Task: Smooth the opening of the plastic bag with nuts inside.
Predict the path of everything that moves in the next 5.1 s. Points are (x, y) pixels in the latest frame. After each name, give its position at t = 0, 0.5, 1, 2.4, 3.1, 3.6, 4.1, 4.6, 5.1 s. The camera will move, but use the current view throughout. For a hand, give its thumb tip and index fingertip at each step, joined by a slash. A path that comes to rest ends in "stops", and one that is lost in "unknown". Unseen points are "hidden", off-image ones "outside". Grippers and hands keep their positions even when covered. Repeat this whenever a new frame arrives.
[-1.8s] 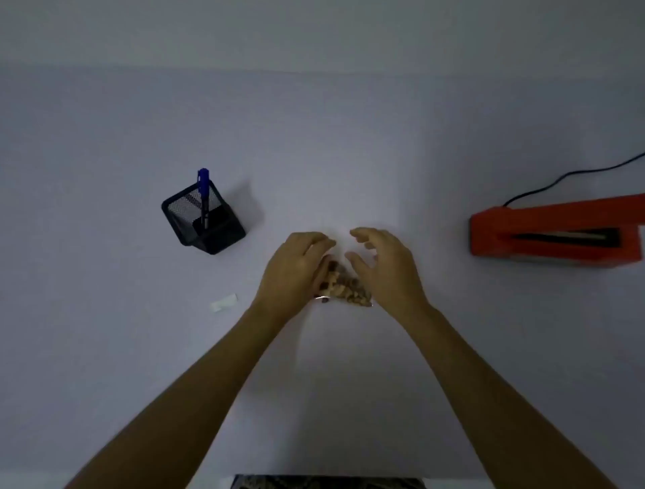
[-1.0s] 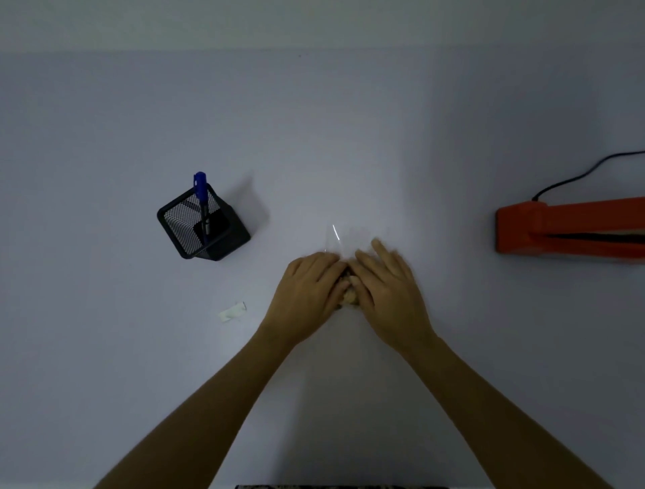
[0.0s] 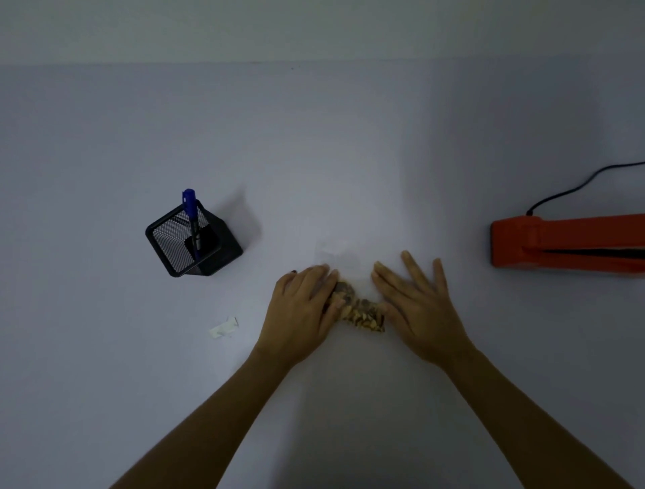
clear plastic bag of nuts: (353, 295) (358, 299) (362, 299) (360, 295) (360, 296) (362, 293) (363, 290) stops
left hand: (339, 294)/(331, 277) (343, 297)/(340, 280) (349, 301)/(344, 281) (348, 295)/(340, 278) stops
right hand: (382, 298)/(376, 271) (390, 298)/(384, 271) (369, 294)/(357, 261) (341, 266)/(334, 231) (382, 292)/(373, 257) (398, 287)/(392, 262) (404, 285)/(398, 254) (382, 246)/(372, 218) (389, 253)/(404, 239)

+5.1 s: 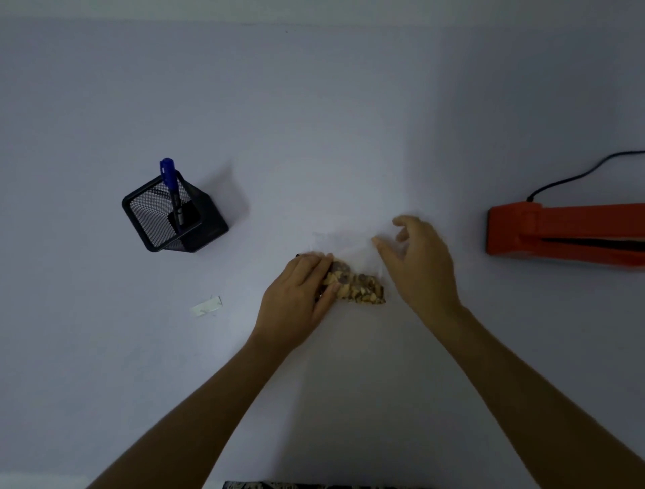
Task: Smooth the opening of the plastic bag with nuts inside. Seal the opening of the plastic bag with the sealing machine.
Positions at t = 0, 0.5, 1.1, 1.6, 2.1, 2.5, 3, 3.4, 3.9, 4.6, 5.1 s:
clear plastic bag of nuts: (350, 270) (346, 270) (358, 282) (403, 378) outside (622, 466) (633, 337) (613, 299) (600, 290) (604, 292) (611, 291)
left hand: (335, 279)/(326, 256) (333, 284)/(327, 259) (331, 255)/(329, 262) (385, 330)/(379, 327) outside (620, 421)/(612, 420) (606, 301)/(605, 311) (587, 263)/(581, 278) (588, 253)/(581, 268) (592, 254)/(578, 271) (596, 255)/(598, 274)
right hand: (377, 235)/(394, 221) (358, 250)/(364, 249) (376, 263)/(378, 260) (432, 356)/(430, 330) outside outside outside outside/(633, 277) (632, 266)/(618, 265) (634, 264)/(636, 267) (636, 264)/(637, 262)

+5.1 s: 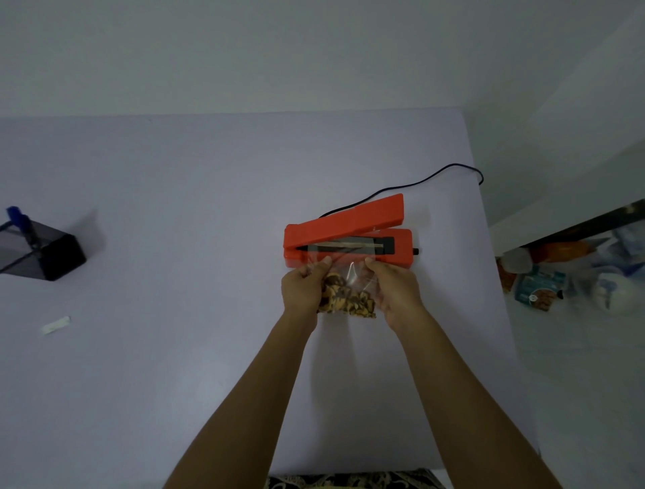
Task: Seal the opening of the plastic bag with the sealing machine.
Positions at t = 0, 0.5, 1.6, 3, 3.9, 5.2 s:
red heat sealing machine: (348, 240) (348, 240) (351, 247) (348, 246) (347, 246) (308, 246)
right hand: (365, 263)/(364, 261) (443, 210)/(436, 230) (410, 230)/(401, 222) (407, 219)/(400, 226) (383, 214)/(391, 223) (239, 195)/(251, 167)

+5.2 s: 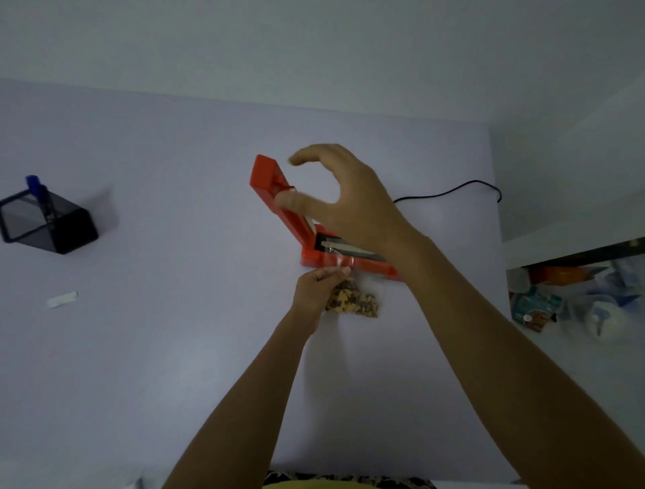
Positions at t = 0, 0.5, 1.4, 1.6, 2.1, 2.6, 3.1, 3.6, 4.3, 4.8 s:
clear plastic bag of nuts: (353, 290) (356, 288) (360, 288) (359, 288) (364, 283) (369, 287) (314, 308) (187, 302) stops
red heat sealing machine: (338, 250) (356, 248) (357, 247) (358, 248) (357, 247) (360, 245) stops
left hand: (349, 272)/(349, 274) (349, 272)/(352, 275) (329, 259)/(322, 223) (329, 262)/(323, 225) (329, 264)/(325, 231) (329, 261)/(325, 231) (276, 308)/(293, 301) (165, 296)/(171, 303) (166, 293)/(158, 307) (165, 293)/(162, 303)
right hand: (280, 194)/(291, 165) (382, 276)/(379, 278) (372, 272)/(368, 271) (371, 274)/(365, 278) (376, 268)/(372, 269) (386, 272)/(380, 273) (328, 293)/(321, 294) (215, 302)/(211, 302) (211, 302)/(220, 307) (216, 300)/(225, 307)

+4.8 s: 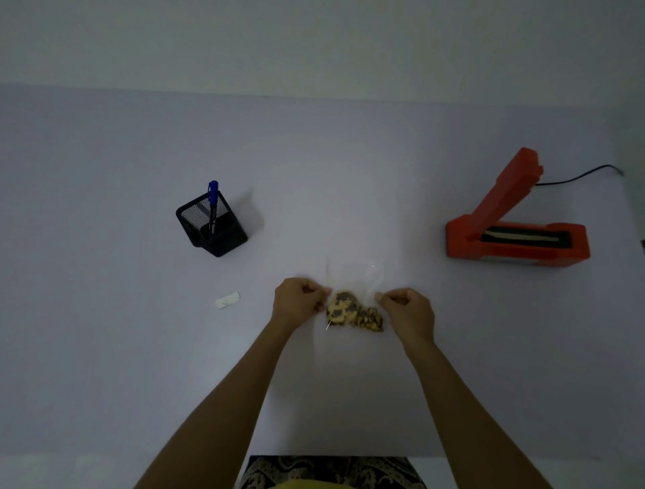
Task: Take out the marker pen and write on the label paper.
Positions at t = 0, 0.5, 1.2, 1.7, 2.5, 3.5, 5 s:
blue marker pen: (213, 206) (213, 206) (196, 187) (141, 111) outside (247, 238) (236, 331)
left hand: (328, 288)/(324, 299) (230, 259)/(230, 263) (181, 224)/(155, 205) (47, 163)/(80, 160) outside (169, 264)/(158, 252) (218, 299)/(220, 296)
right hand: (377, 293)/(384, 300) (301, 237)/(309, 237) (177, 170)/(187, 169) (12, 107)/(56, 143) outside (196, 239)/(190, 241) (228, 322)/(229, 313)

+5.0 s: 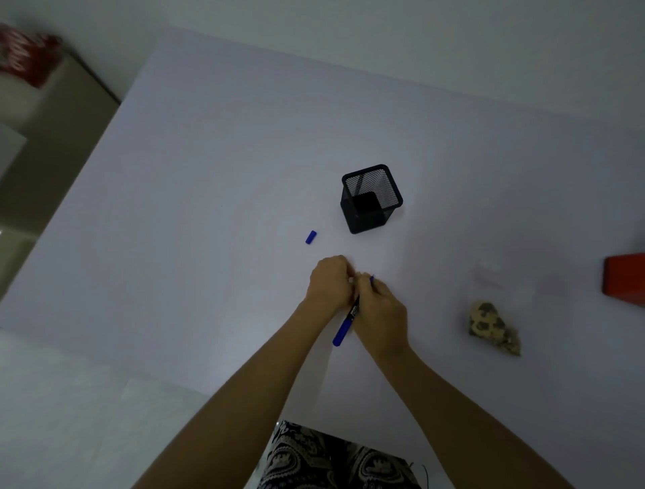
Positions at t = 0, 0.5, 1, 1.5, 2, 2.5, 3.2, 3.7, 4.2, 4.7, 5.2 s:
blue marker pen: (352, 314) (385, 272) (363, 288) (354, 292) (375, 268) (379, 267) (379, 264) (378, 264) (376, 266) stops
small white label paper: hidden (356, 258) hidden hidden hidden hidden (343, 269) stops
left hand: (348, 276)/(347, 274) (350, 257)/(354, 255) (346, 261)/(352, 260) (349, 289)/(347, 273) (343, 292)/(348, 276) stops
right hand: (354, 302)/(359, 293) (360, 265)/(377, 271) (365, 273)/(364, 276) (358, 278)/(360, 278) (350, 252)/(347, 254) (349, 247)/(356, 264) (352, 249)/(357, 264) (354, 249)/(357, 264) (358, 249)/(360, 265) (359, 246)/(361, 264) (351, 251)/(354, 266)

